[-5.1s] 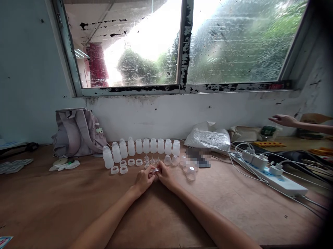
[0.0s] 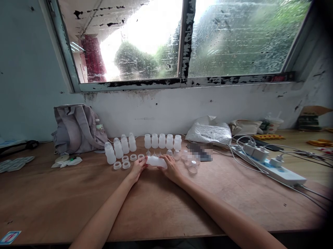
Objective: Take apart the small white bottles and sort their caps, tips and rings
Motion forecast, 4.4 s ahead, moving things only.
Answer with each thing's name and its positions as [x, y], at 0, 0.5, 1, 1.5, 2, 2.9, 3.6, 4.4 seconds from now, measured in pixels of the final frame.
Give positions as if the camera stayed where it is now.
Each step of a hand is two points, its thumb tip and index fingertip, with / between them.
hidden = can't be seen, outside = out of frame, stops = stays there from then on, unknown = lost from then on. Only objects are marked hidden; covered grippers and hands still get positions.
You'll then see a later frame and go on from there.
frosted white baby bottle: [157, 162] [158, 167] [163, 167] [157, 167] [148, 167] [155, 165] [153, 163] [151, 165]
white screw ring with clear teat: [147, 160] [150, 162] [152, 162] [151, 160] [147, 156] [159, 157] [160, 158] [159, 160]
clear dome cap: hidden hidden hidden hidden [185, 154] [170, 150] [166, 155] [163, 159]
left hand: [147, 157]/[148, 158] [150, 159]/[154, 160] [153, 160]/[155, 161] [149, 157]/[151, 156] [146, 156]/[146, 151] [157, 165]/[153, 157] [153, 160]/[152, 158] [146, 158]/[150, 161]
right hand: [160, 166]/[159, 158] [160, 163]/[159, 164] [166, 159]/[162, 163] [162, 161]/[161, 166] [183, 152]/[185, 153] [175, 147]/[172, 145] [171, 152]/[168, 150] [168, 156]/[164, 155]

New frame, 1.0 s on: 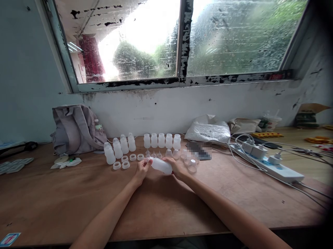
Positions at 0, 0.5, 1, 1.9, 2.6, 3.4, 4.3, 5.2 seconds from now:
frosted white baby bottle: [162, 166] [157, 167] [148, 167] [154, 164] stops
white screw ring with clear teat: [151, 161] [150, 159] [146, 156] [159, 156] [159, 158] [158, 160] stops
clear dome cap: hidden hidden [184, 153] [169, 149] [165, 154] [162, 159] [161, 160] [163, 161]
left hand: [152, 160]/[154, 161] [148, 157]/[151, 156] [145, 156]/[145, 151] [156, 164]/[152, 157] [152, 160]/[151, 158] [145, 158]/[149, 160] [145, 159]/[148, 159] [149, 162]/[150, 160]
right hand: [165, 158]/[161, 162] [161, 160]/[160, 166] [182, 151]/[184, 152] [174, 146]/[171, 145] [170, 152]/[167, 149] [167, 155]/[163, 155] [165, 157]/[163, 156] [163, 158]/[161, 157]

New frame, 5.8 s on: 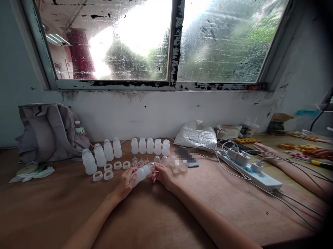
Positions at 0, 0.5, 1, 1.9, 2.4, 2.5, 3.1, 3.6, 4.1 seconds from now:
frosted white baby bottle: [139, 176] [144, 174] [140, 175] [126, 148] stops
white screw ring with clear teat: [147, 169] [144, 165] [140, 164] hidden hidden hidden [124, 141] stops
clear dome cap: [150, 167] [144, 162] [140, 161] hidden hidden hidden [124, 140] stops
white screw ring: [126, 165] [126, 165] [126, 165] [126, 165] [126, 165] [126, 165] [126, 168] [128, 171] [130, 176]
left hand: [136, 174]/[139, 171] [143, 184]/[144, 174] [145, 166]/[145, 158] [129, 140]/[127, 137] [131, 138]/[126, 128] [132, 146]/[130, 139] [128, 171]/[128, 169] [131, 173]/[131, 165] [134, 176]/[134, 173]
right hand: [155, 163]/[151, 165] [143, 182]/[143, 176] [141, 184]/[142, 179] [146, 174]/[144, 173] [147, 175]/[144, 173] [148, 174]/[145, 173] [139, 179]/[135, 173] [138, 179]/[132, 181] [141, 174]/[137, 174]

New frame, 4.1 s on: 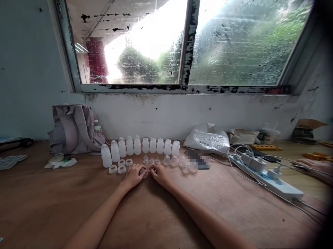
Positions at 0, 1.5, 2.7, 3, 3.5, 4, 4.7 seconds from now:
white screw ring: [143, 170] [143, 172] [147, 168] [148, 171] [149, 168] [139, 161] [137, 163]
clear silicone teat: [148, 170] [145, 171] [148, 167] [148, 169] [150, 166] [137, 160] [135, 162]
left hand: [147, 171]/[146, 169] [142, 163]/[144, 165] [147, 172]/[149, 167] [146, 173]/[148, 170] [147, 167]/[146, 163] [138, 160]/[137, 159] [135, 158]/[135, 162]
right hand: [153, 170]/[148, 170] [147, 173]/[143, 168] [151, 169]/[152, 168] [151, 171]/[151, 170] [152, 168]/[152, 166] [151, 164]/[148, 159] [150, 142]/[151, 140]

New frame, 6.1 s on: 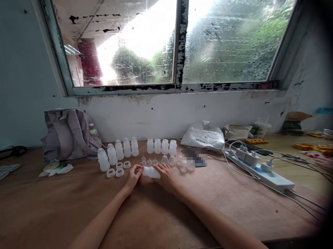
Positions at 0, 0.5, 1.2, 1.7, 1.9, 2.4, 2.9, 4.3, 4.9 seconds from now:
frosted white baby bottle: [153, 173] [153, 172] [154, 171] [152, 169] [151, 172] [156, 167] [155, 178] [150, 174] [147, 166]
white screw ring: [145, 171] [144, 170] [146, 168] [144, 166] [144, 169] [152, 162] [150, 168] [146, 168] [149, 156]
left hand: [143, 167]/[143, 169] [143, 167]/[143, 167] [142, 166]/[143, 166] [141, 166]/[142, 162] [142, 166]/[143, 165] [155, 155]/[154, 158] [154, 161]/[152, 161] [150, 164]/[150, 163] [147, 161]/[148, 161]
right hand: [154, 177]/[151, 166] [154, 178]/[153, 167] [153, 176]/[152, 166] [151, 176]/[151, 164] [150, 177]/[148, 168] [154, 173]/[156, 162] [150, 173]/[152, 170] [150, 175]/[152, 162] [165, 162]/[164, 153]

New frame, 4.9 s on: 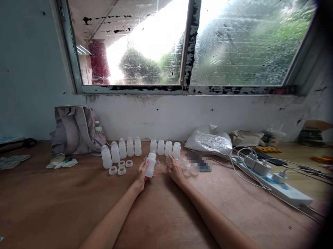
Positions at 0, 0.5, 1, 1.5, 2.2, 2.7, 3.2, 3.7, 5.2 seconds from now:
frosted white baby bottle: [150, 167] [147, 166] [150, 168] [157, 172] [157, 172] [159, 173] [161, 177] [160, 180] [156, 170]
white screw ring: [152, 157] [149, 157] [153, 159] [162, 165] [163, 163] [166, 164] [167, 168] [166, 171] [157, 162]
clear silicone teat: [153, 153] [150, 153] [155, 155] [165, 160] [166, 159] hidden hidden hidden hidden
clear dome cap: [169, 160] [169, 158] [166, 159] [170, 158] [167, 158] [169, 160] [170, 165] [169, 168] [158, 159]
left hand: [149, 161]/[151, 162] [146, 160]/[148, 162] [150, 163]/[151, 163] [157, 167]/[157, 167] [157, 167]/[158, 168] [160, 168]/[161, 169] [161, 170]/[163, 171] [157, 171]/[161, 172] [157, 163]/[158, 156]
right hand: [168, 165]/[167, 155] [170, 161]/[169, 151] [168, 158]/[168, 155] [173, 154]/[171, 152] [169, 157]/[166, 155] [171, 156]/[169, 158] [173, 161]/[170, 161] [171, 164]/[169, 164] [152, 180]/[151, 168]

